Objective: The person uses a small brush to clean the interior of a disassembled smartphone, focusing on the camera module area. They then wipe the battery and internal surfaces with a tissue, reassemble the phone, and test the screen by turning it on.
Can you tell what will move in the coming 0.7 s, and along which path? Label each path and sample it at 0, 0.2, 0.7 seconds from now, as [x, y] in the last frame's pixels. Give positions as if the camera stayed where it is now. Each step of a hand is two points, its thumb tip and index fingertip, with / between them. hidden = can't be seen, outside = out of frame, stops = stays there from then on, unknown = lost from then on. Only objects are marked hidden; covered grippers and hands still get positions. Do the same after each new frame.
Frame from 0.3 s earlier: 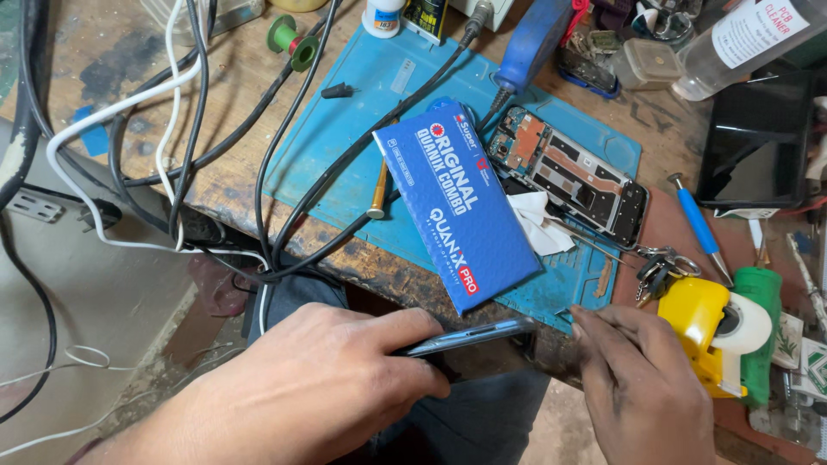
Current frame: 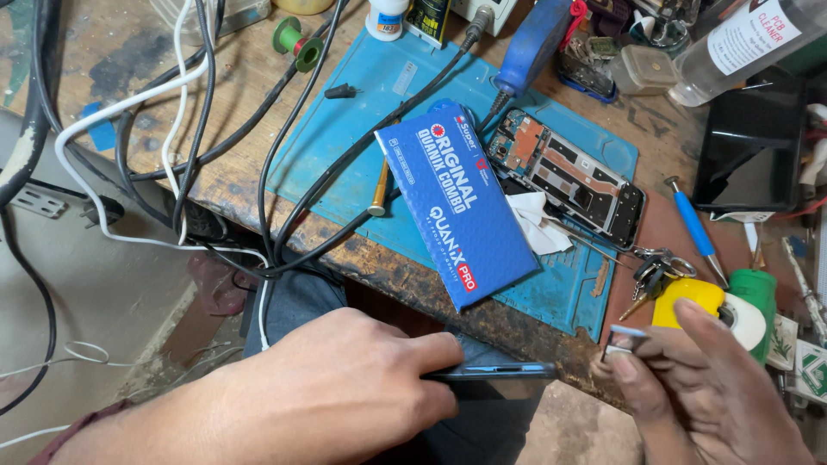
blue smartphone: [488, 372] [487, 395] [479, 402]
small blue SIM tray: [623, 342] [552, 380] [527, 385]
left hand: [405, 422]/[402, 409] [422, 438]/[405, 423] [418, 440]/[410, 426]
right hand: [622, 353]/[659, 303] [568, 395]/[591, 370] [542, 404]/[560, 372]

